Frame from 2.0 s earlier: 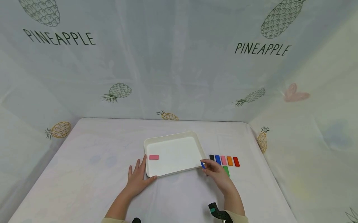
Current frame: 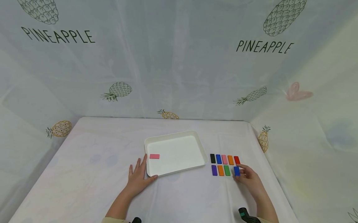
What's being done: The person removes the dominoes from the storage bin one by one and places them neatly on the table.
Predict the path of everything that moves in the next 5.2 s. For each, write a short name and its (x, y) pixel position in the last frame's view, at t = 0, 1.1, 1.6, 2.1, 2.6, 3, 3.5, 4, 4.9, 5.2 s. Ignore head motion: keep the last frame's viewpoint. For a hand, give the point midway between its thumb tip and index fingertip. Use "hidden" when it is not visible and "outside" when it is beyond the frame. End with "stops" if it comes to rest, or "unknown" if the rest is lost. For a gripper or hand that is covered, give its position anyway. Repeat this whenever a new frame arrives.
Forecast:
right hand: (239, 173) (236, 175) (236, 175) (236, 175) (236, 174) (236, 174) (236, 174) (226, 170) (192, 165) (181, 164)

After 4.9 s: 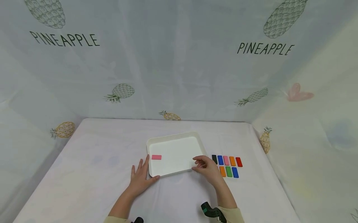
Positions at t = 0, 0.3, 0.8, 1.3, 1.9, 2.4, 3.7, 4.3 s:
pink domino: (157, 157) (157, 157) (157, 157) (157, 157) (157, 157) (157, 157) (160, 158) (165, 157)
right hand: (194, 166) (183, 164) (171, 160) (161, 161) (159, 161) (159, 161) (164, 158) (168, 156)

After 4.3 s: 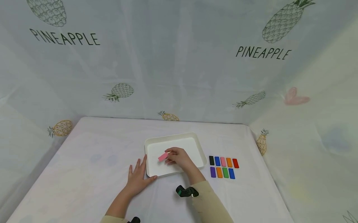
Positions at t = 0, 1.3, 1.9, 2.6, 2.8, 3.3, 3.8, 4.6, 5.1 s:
pink domino: (163, 157) (188, 161) (199, 166) (220, 170) (225, 172) (236, 174) (239, 174) stops
right hand: (166, 156) (190, 159) (201, 165) (223, 169) (228, 172) (239, 175) (241, 176) stops

